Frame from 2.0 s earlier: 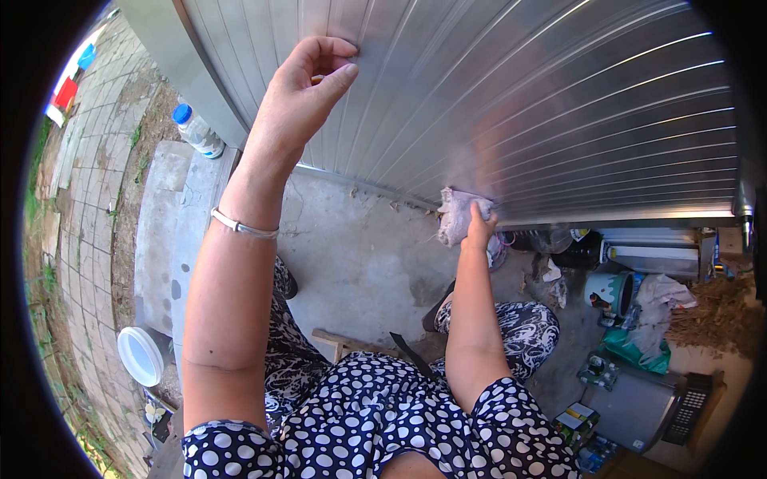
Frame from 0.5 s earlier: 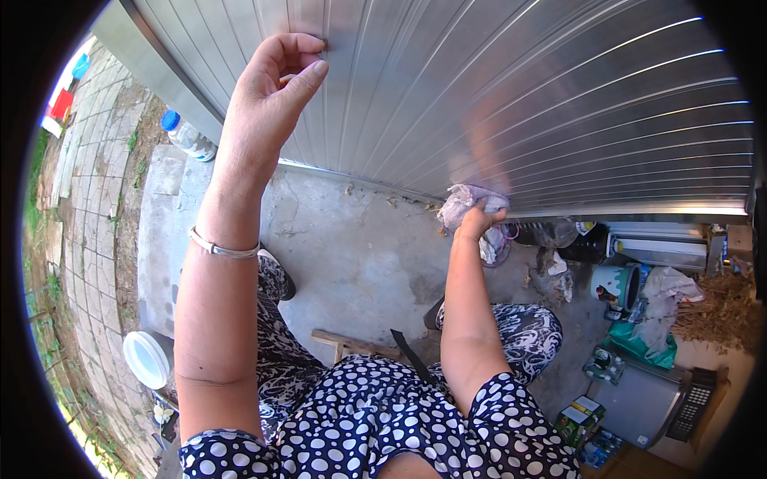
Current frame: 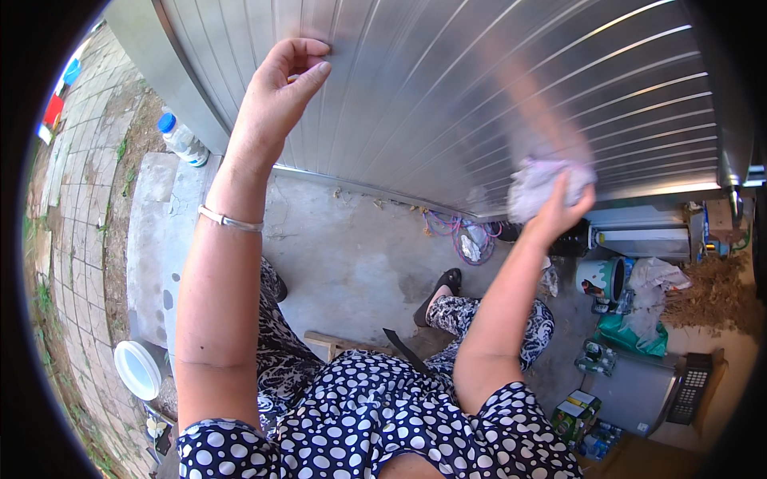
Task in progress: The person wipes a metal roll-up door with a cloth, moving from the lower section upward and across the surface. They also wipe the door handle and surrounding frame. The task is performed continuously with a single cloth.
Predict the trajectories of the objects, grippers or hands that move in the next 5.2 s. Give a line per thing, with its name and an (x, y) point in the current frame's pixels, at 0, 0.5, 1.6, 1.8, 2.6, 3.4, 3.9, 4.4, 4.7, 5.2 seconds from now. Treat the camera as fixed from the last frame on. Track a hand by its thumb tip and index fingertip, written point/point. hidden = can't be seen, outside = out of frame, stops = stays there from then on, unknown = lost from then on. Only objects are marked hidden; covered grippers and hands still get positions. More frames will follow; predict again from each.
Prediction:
pale pink-gray cloth: (546, 188) (606, 168) (465, 200) (556, 175) (446, 200) (468, 187) (492, 192) (401, 204) (396, 196) (542, 186)
left hand: (328, 62)/(324, 50) (324, 61)/(320, 47) (327, 69)/(321, 55) (330, 65)/(325, 51) (334, 70)/(326, 53) (334, 71)/(330, 54) (337, 68)/(335, 52) (339, 77)/(332, 59) (337, 82)/(330, 63) (337, 71)/(332, 55)
right hand: (562, 172)/(582, 177) (633, 161)/(653, 176) (492, 184)/(494, 182) (575, 157)/(596, 166) (472, 191)/(481, 199) (499, 179)/(486, 171) (513, 160)/(499, 151) (419, 180)/(408, 178) (414, 180)/(399, 176) (552, 155)/(542, 143)

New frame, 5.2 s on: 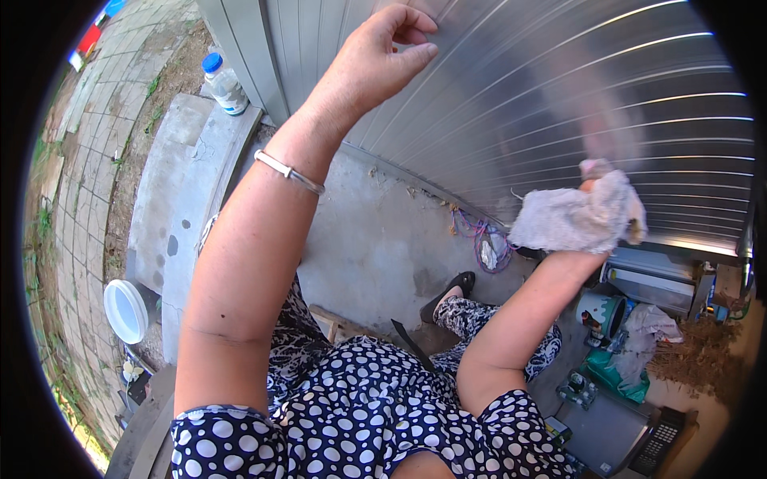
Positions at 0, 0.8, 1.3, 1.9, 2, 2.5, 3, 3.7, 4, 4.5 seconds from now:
pale pink-gray cloth: (582, 216) (435, 205) (463, 192) (496, 206) (473, 204) (423, 194) (498, 180) (432, 187) (411, 193) (414, 189)
left hand: (431, 52)/(428, 35) (431, 61)/(431, 41) (430, 57)/(430, 38) (429, 57)/(429, 39) (429, 57)/(428, 39) (427, 65)/(427, 42) (438, 56)/(438, 36) (433, 57)/(433, 40) (431, 68)/(431, 52) (323, 16)/(310, 20)
right hand: (599, 190)/(591, 175) (460, 185)/(448, 178) (496, 179)/(480, 173) (510, 167)/(505, 165) (488, 170)/(483, 165) (436, 182)/(419, 175) (526, 153)/(513, 141) (449, 155)/(434, 152) (426, 170)/(416, 171) (419, 173)/(413, 171)

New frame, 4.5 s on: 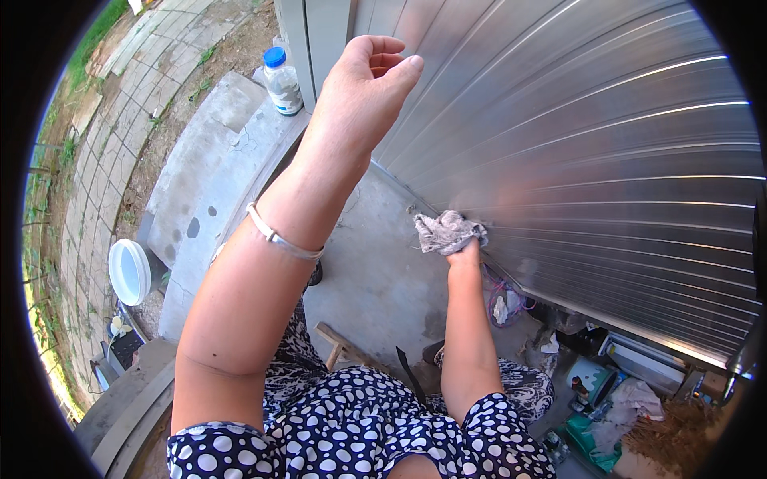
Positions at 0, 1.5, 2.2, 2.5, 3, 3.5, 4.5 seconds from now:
pale pink-gray cloth: (449, 232) (427, 220) (646, 280) (531, 256) (447, 234) (470, 244) (475, 258)
left hand: (425, 57)/(404, 50) (387, 58)/(380, 51) (405, 38)/(395, 36) (408, 46)/(400, 45) (420, 71)/(407, 60) (421, 61)/(413, 56) (452, 85)/(440, 74)
right hand: (458, 218)/(453, 214) (441, 205)/(427, 202) (694, 244)/(685, 213) (544, 210)/(538, 203) (468, 212)/(456, 205) (496, 228)/(480, 221) (492, 244)/(494, 238)

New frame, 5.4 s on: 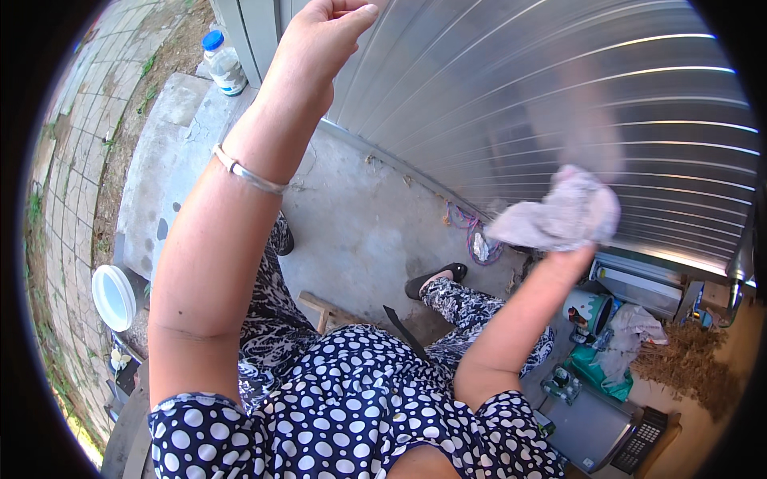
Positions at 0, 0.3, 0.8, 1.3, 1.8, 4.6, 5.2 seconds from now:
pale pink-gray cloth: (563, 214) (592, 210) (440, 200) (429, 189) (646, 108) (399, 144) (431, 178)
left hand: (371, 6)/(364, 9) (360, 6)/(354, 8) (368, 8)/(358, 7) (356, 2)/(348, 2) outside (274, 10)/(279, 11) (298, 11)/(304, 13)
right hand: (597, 200)/(583, 177) (595, 170)/(603, 170) (466, 182)/(449, 178) (446, 175)/(435, 171) (642, 97)/(696, 99) (358, 152)/(351, 141) (410, 184)/(405, 171)

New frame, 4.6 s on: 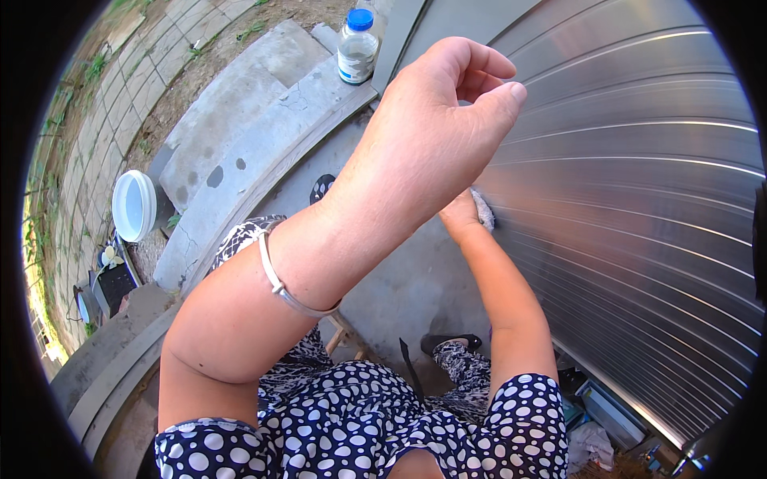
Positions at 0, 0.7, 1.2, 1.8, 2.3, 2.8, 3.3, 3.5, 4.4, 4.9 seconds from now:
pale pink-gray cloth: (482, 211) (493, 253) (501, 292) (506, 306) (501, 320) (531, 304) (534, 286) (531, 279) (553, 300) (488, 302)
left hand: (513, 92)/(500, 79) (532, 110)/(524, 103) (554, 169)/(545, 153) (548, 170)/(543, 160) (550, 183)/(541, 179) (557, 283)/(535, 281) (536, 260)/(503, 221) (498, 258)/(464, 269) (510, 285)/(521, 266) (498, 298)/(503, 273)
right hand: (441, 200)/(439, 185) (473, 251)/(473, 236) (492, 292)/(495, 279) (502, 310)/(505, 300) (509, 317)/(508, 312) (544, 285)/(546, 262) (568, 289)/(567, 269) (573, 291)/(572, 270) (584, 318)/(593, 292) (467, 339)/(521, 305)

